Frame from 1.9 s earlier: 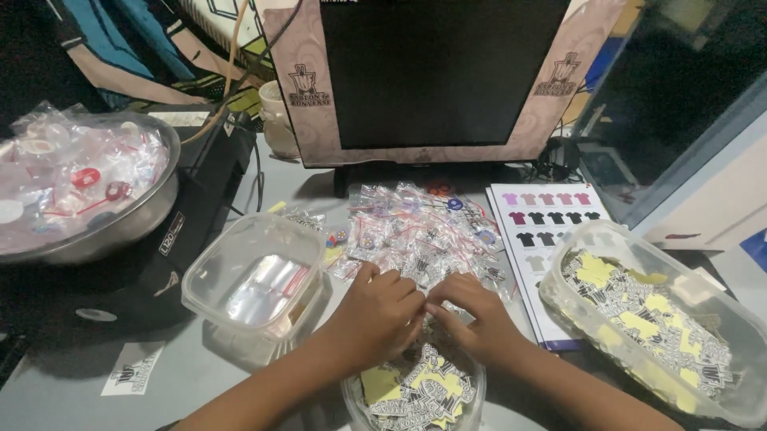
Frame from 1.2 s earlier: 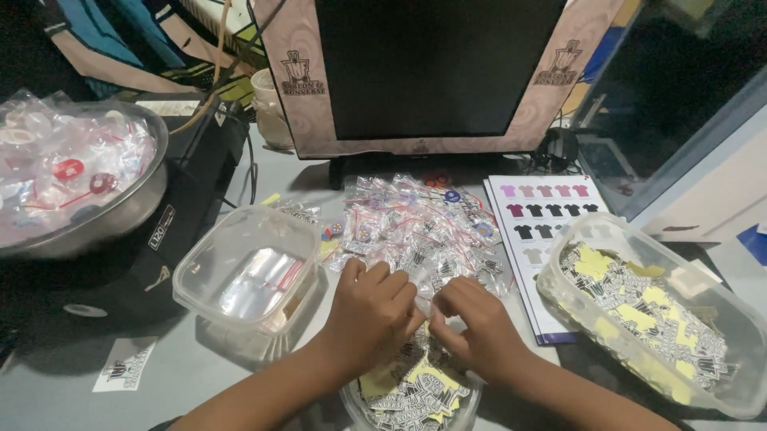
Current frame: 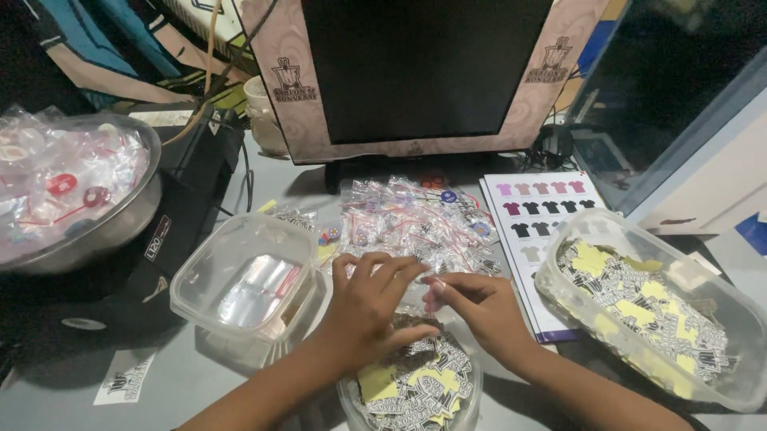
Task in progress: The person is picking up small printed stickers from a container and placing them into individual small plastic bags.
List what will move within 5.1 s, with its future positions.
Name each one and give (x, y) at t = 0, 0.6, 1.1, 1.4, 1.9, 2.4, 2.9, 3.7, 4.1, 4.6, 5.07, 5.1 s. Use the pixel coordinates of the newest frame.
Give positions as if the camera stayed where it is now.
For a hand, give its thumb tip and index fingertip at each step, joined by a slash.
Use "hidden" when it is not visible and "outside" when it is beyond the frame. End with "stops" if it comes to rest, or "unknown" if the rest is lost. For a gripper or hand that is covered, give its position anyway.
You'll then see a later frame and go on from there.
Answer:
small clear zip bag with red seal: (415, 299) (403, 299) (362, 310) (360, 309) (364, 307) (371, 311) (371, 312) (386, 319) (383, 321) (386, 323) (391, 331) (391, 332)
black-and-white printed sticker: hidden hidden hidden (405, 309) (400, 302) (399, 306) (396, 308) (393, 320) (384, 322) hidden hidden hidden
left hand: (438, 334)/(423, 270) (400, 328)/(383, 290) (387, 335)/(375, 290) (385, 328)/(371, 287) (386, 326)/(373, 288) (394, 334)/(377, 292) (395, 334)/(377, 290) (396, 333)/(392, 301) (401, 334)/(388, 298) (405, 343)/(392, 304) (412, 346)/(397, 305) (412, 346)/(397, 306)
right hand: (433, 288)/(424, 296) (425, 311)/(419, 300) (398, 370)/(402, 352) (404, 319)/(403, 312) (405, 298)/(410, 316) (399, 316)/(399, 299) (398, 320)/(405, 313) (398, 322)/(408, 324) (394, 318)/(402, 314) (397, 324)/(403, 323) stops

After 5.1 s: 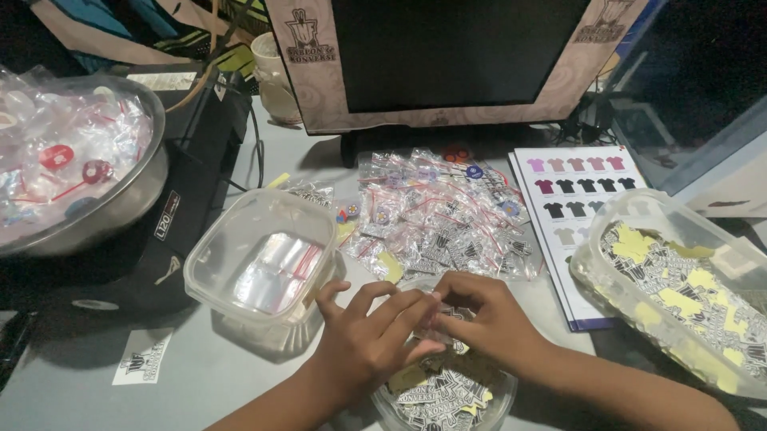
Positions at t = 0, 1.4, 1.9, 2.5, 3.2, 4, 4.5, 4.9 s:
small clear zip bag with red seal: (424, 323) (422, 326) (400, 302) (399, 302) (403, 305) (415, 314) (415, 313) (407, 308)
black-and-white printed sticker: hidden hidden hidden (439, 289) (437, 300) (439, 303) (438, 302) (432, 303)
left hand: (448, 339)/(434, 298) (448, 343)/(425, 303) (426, 322)/(409, 281) (428, 327)/(408, 283) (432, 330)/(411, 285) (442, 346)/(422, 289) (440, 341)/(422, 289) (422, 316)/(415, 302)
right hand: (430, 317)/(435, 312) (422, 319)/(432, 324) (435, 355)/(436, 332) (442, 291)/(434, 291) (439, 292)/(444, 289) (428, 316)/(419, 301) (422, 310)/(426, 311) (426, 306)/(432, 308)

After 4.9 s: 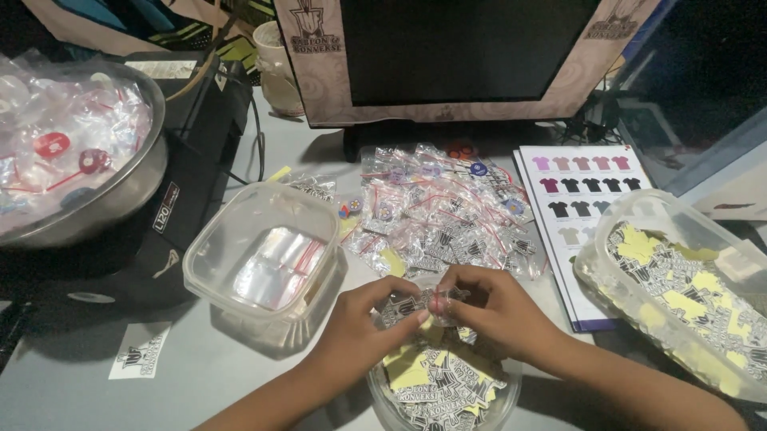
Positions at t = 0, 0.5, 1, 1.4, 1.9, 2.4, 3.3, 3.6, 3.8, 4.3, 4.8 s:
left hand: (427, 315)/(419, 301) (420, 307)/(419, 306) (420, 309)/(415, 311) (416, 304)/(407, 308) (415, 304)/(417, 288) (419, 309)/(418, 292) (418, 307)/(418, 283) (411, 299)/(410, 285) (415, 304)/(414, 285) (416, 303)/(418, 285) (416, 305)/(413, 280)
right hand: (430, 305)/(436, 307) (428, 310)/(442, 311) (428, 318)/(442, 317) (433, 314)/(430, 312) (439, 303)/(445, 303) (436, 310)/(451, 313) (433, 307)/(453, 304) (442, 305)/(429, 294) (439, 305)/(442, 306) (442, 300)/(431, 301) (446, 298)/(436, 285)

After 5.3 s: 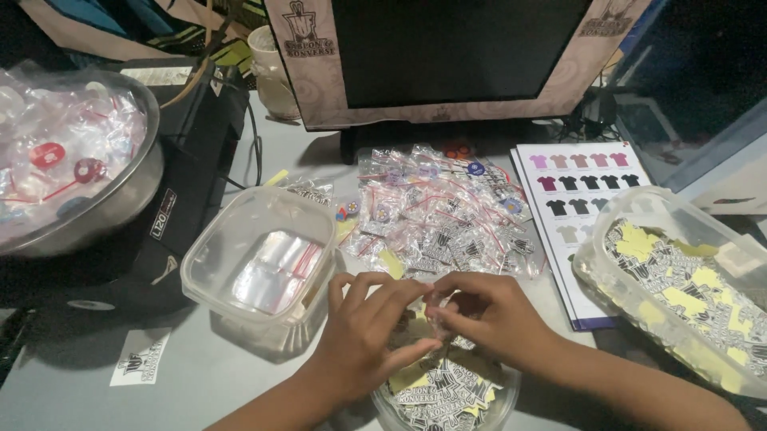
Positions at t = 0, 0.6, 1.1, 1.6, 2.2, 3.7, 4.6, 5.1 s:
small clear zip bag with red seal: (416, 315) (394, 297) (396, 297) (398, 298) (403, 303) (420, 310) stops
black-and-white printed sticker: hidden hidden (437, 313) (433, 305) (433, 297) (432, 303) (445, 304) (441, 303)
left hand: (439, 346)/(427, 291) (417, 318)/(406, 276) (418, 317)/(406, 273) (418, 318)/(408, 274) (422, 319)/(414, 276) (421, 316)/(425, 295) (437, 330)/(433, 296) (439, 339)/(431, 291)
right hand: (430, 319)/(427, 299) (428, 358)/(440, 335) (443, 304)/(442, 309) (439, 311)/(448, 307) (437, 303)/(438, 287) (436, 305)/(439, 308) (431, 311)/(427, 276) (427, 304)/(424, 305)

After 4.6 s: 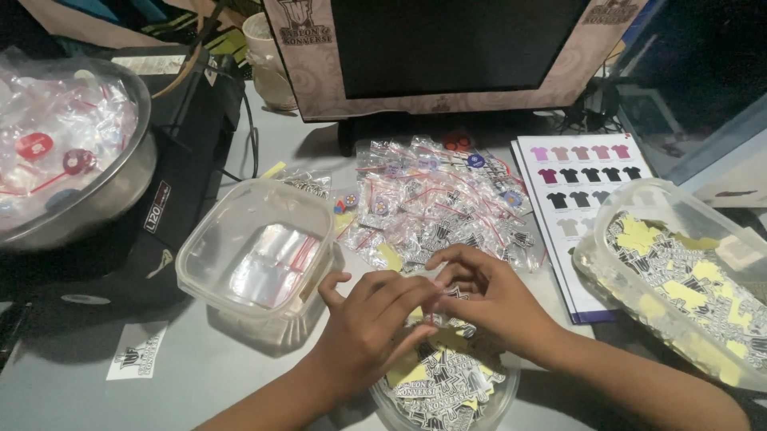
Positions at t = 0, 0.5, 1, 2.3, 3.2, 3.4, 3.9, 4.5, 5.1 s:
small clear zip bag with red seal: (422, 306) (416, 307) (409, 301) (405, 298) (410, 297) (413, 294) (418, 289) (480, 200) (476, 211)
black-and-white printed sticker: (445, 298) (440, 297) (436, 292) (421, 293) (420, 295) hidden hidden hidden hidden
left hand: (437, 324)/(433, 290) (439, 333)/(431, 285) (410, 302)/(414, 293) (410, 301)/(402, 291) (401, 300)/(420, 276) (390, 294)/(412, 262) (409, 302)/(409, 257) (392, 290)/(390, 252) (298, 249)/(308, 241)
right hand: (431, 305)/(427, 270) (427, 298)/(423, 299) (427, 295)/(432, 298) (433, 296)/(427, 299) (438, 291)/(435, 288) (438, 288)/(436, 284) (440, 280)/(437, 289) (498, 194)/(509, 160) (522, 306)/(555, 286)

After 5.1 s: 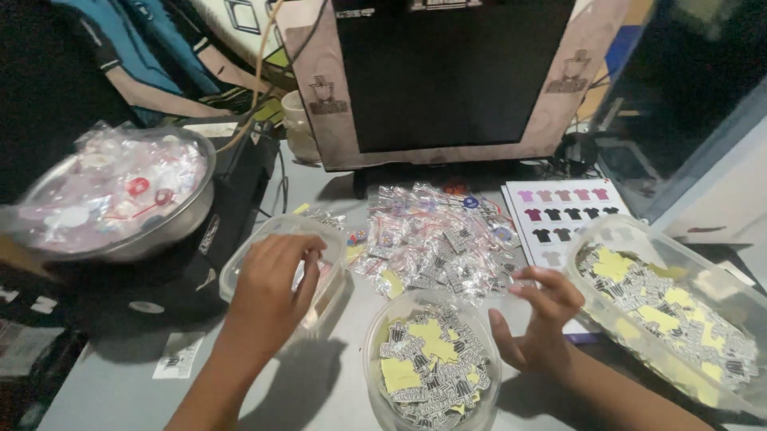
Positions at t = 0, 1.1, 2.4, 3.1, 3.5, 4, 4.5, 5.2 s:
small clear zip bag with red seal: hidden hidden (440, 316) (438, 311) (435, 313) (439, 330) (437, 337) (445, 328)
left hand: (313, 257)/(321, 252) (272, 280)/(276, 290) (441, 326)/(434, 312) (438, 330)/(428, 316) (427, 317)/(427, 312) (443, 339)/(432, 339) (449, 346)/(427, 347) (444, 333)/(437, 336)
right hand: (493, 312)/(514, 291) (487, 318)/(495, 314) (448, 327)/(449, 324) (451, 320)/(451, 322) (452, 321)/(456, 324) (446, 346)/(449, 339) (445, 345)/(446, 344) (451, 337)/(458, 339)

